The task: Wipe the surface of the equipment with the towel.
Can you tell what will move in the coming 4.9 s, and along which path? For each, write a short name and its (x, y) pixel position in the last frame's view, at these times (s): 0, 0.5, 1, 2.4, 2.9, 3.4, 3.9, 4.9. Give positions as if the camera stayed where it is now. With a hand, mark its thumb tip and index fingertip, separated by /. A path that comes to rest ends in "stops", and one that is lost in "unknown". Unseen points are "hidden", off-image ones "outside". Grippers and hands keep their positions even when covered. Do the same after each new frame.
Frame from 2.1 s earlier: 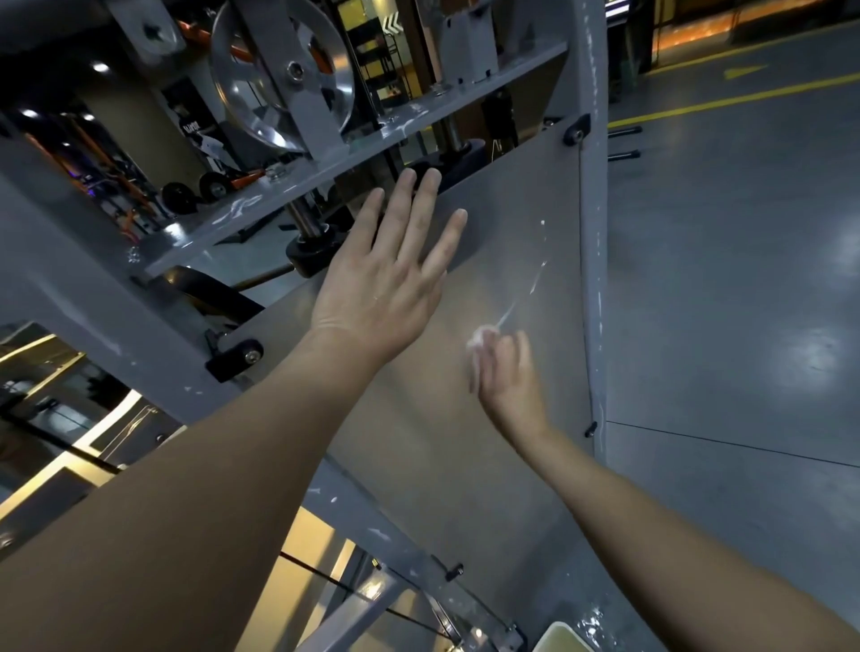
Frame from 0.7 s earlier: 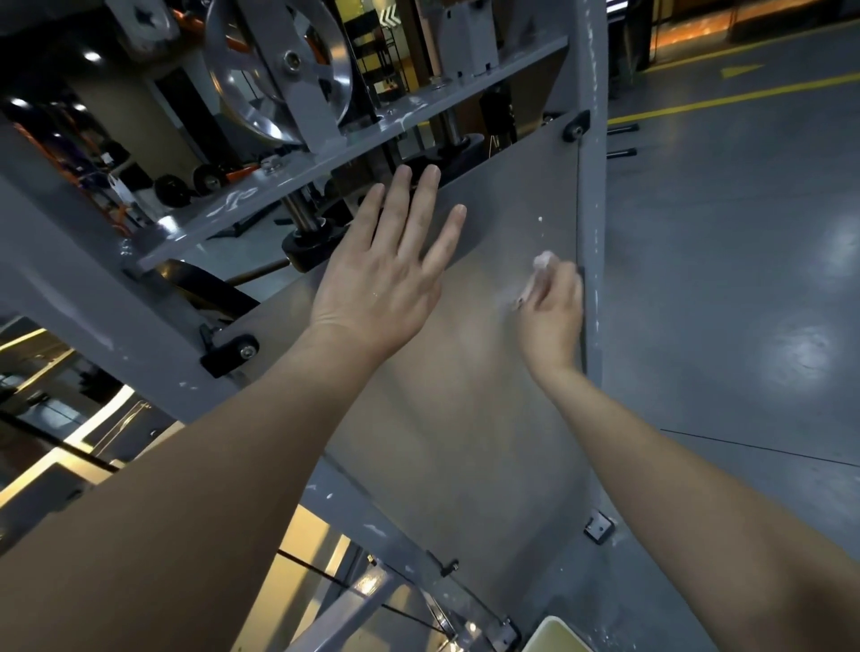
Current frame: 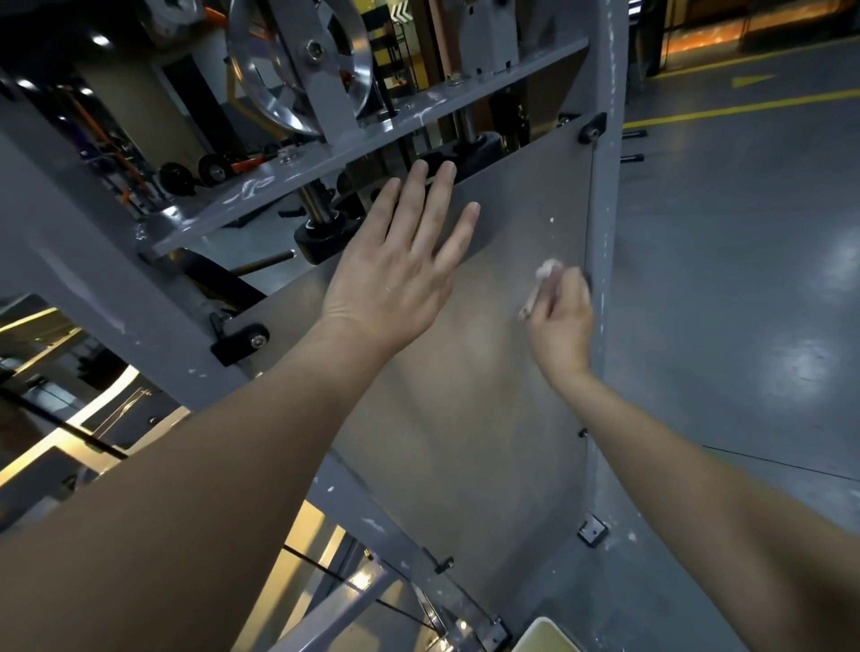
small white towel: (543, 277) (546, 221) (546, 265) (554, 208) (554, 232) (484, 299) (478, 332) (500, 360)
left hand: (460, 258)/(474, 186) (460, 258)/(474, 185) (458, 259)/(473, 185) (463, 262)/(476, 187) (462, 261)/(477, 187) (463, 259)/(476, 185) (460, 258)/(474, 186) (442, 338)/(437, 299)
right hand: (551, 274)/(537, 282) (559, 230)/(544, 232) (554, 267)/(543, 271) (560, 219)/(552, 218) (563, 245)/(547, 241) (498, 302)/(485, 304) (487, 334)/(477, 329) (512, 360)/(501, 351)

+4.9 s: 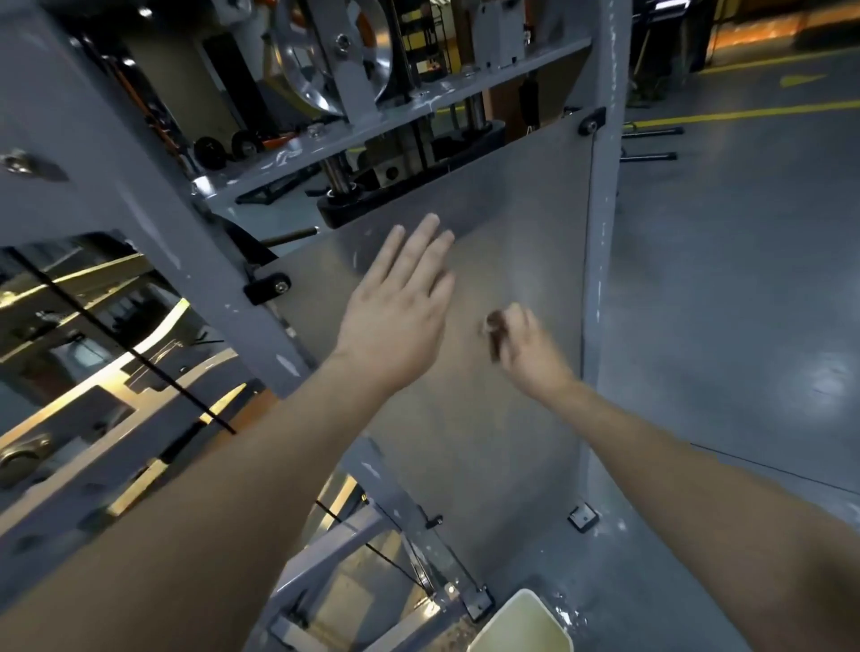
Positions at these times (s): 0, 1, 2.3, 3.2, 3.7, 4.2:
small white towel: (493, 331) (384, 213) (410, 205) (288, 262) (411, 279) (472, 488)
left hand: (436, 298)/(436, 266) (311, 359)/(305, 297) (302, 345)/(285, 284) (279, 362)/(276, 315) (325, 401)/(323, 357) (428, 485)/(431, 472)
right hand: (504, 331)/(495, 322) (407, 224)/(389, 215) (427, 219)/(412, 202) (325, 282)/(308, 259) (432, 299)/(414, 282) (463, 462)/(469, 457)

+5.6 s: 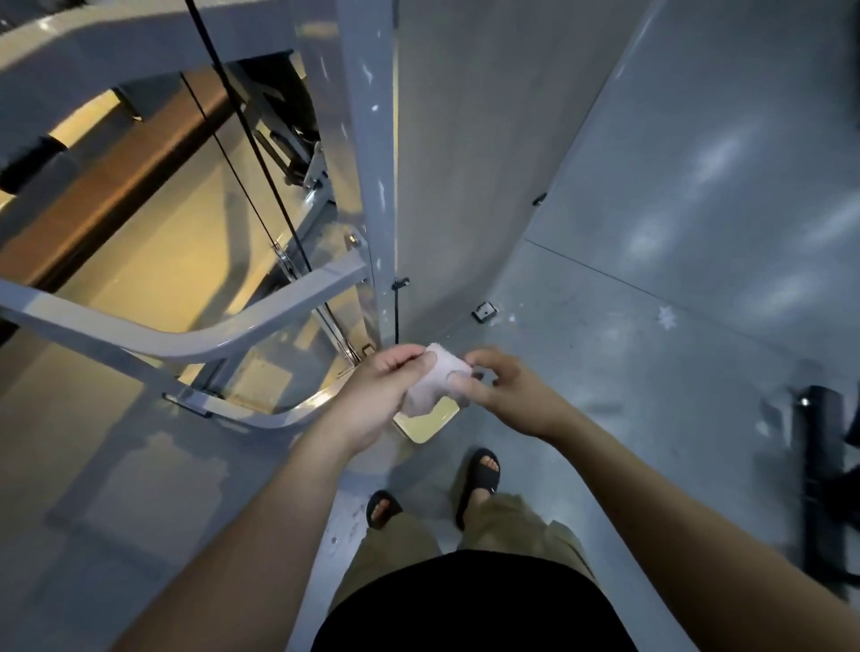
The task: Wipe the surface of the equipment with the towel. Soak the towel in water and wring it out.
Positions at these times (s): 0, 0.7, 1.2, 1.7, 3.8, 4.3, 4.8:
small white towel: (433, 378) (485, 374) (449, 403) (431, 405) (421, 410) (423, 401) (421, 401)
left hand: (434, 355)/(440, 361) (473, 370)/(476, 360) (433, 402)/(444, 402) (425, 400)/(423, 398) (410, 393)/(421, 398) (418, 397)/(426, 400) (414, 399)/(408, 402)
right hand: (455, 378)/(464, 396) (489, 351)/(486, 355) (459, 392)/(455, 399) (440, 395)/(439, 396) (427, 401)/(423, 404) unknown

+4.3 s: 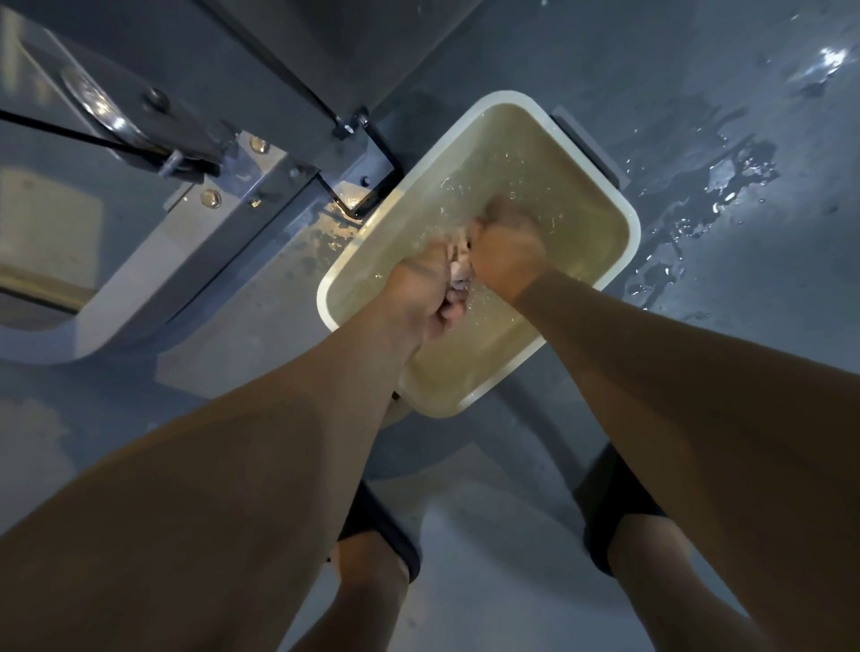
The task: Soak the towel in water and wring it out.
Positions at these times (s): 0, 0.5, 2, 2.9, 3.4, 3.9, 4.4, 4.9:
small white towel: (458, 269) (451, 262) (476, 313) (500, 314) (510, 288) (500, 295) (493, 343) (485, 339)
left hand: (440, 253)/(464, 267) (431, 258)/(419, 261) (445, 291)/(461, 302) (495, 377)/(487, 361) (472, 301)/(476, 282) (495, 259)/(497, 301) (597, 391)/(558, 374) (475, 366)/(433, 400)

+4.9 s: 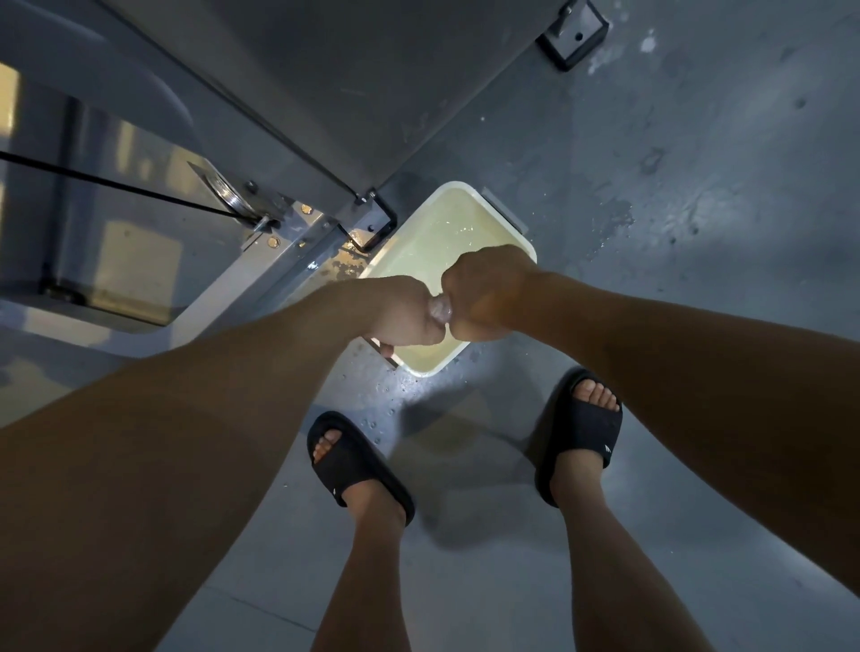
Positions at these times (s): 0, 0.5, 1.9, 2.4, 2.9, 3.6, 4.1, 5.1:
small white towel: (439, 308) (435, 275) (432, 323) (446, 319) (438, 299) (428, 275) hidden hidden
left hand: (436, 322)/(416, 337) (438, 259)/(405, 278) (461, 308)/(459, 333) (437, 344)/(426, 348) (441, 293)/(425, 295) (437, 317)/(418, 314) (487, 337)/(432, 306) (432, 291)/(432, 293)
right hand: (449, 304)/(471, 307) (469, 307)/(466, 281) (446, 286)/(437, 276) (454, 305)/(467, 305) (468, 316)/(459, 285) (455, 302)/(437, 259) (430, 269)/(445, 265) (462, 300)/(467, 294)

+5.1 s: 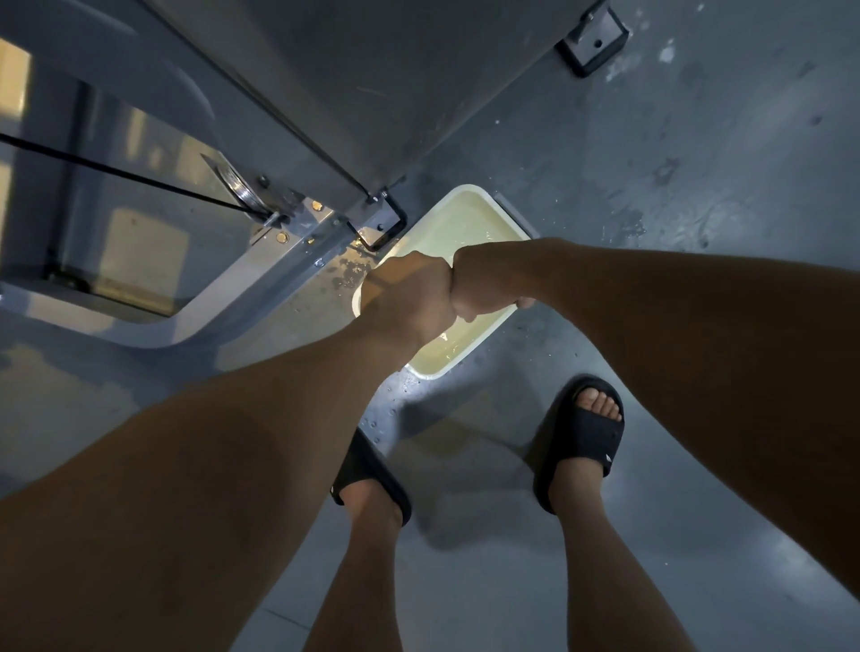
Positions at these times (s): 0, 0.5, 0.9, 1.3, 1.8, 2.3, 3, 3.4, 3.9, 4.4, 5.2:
small white towel: hidden (454, 286) (467, 321) (478, 322) (478, 347) (425, 335) (381, 362) (366, 295) (387, 338) (356, 327) (187, 155)
left hand: (443, 294)/(443, 296) (459, 304)/(433, 318) (464, 348)/(440, 331) (464, 320)/(481, 328) (479, 351)/(496, 353) (447, 355)/(404, 294) (360, 354)/(373, 262) (349, 297)/(362, 263) (315, 343)/(326, 267) (305, 300)/(325, 329) (9, 161)/outside
right hand: (473, 305)/(479, 300) (469, 301)/(452, 294) (465, 287)/(464, 327) (495, 333)/(491, 306) (529, 295)/(514, 316) (467, 357)/(484, 301) (454, 308)/(445, 286) (411, 326)/(440, 324) (422, 326)/(457, 298) (401, 291)/(421, 331) (193, 137)/(197, 118)

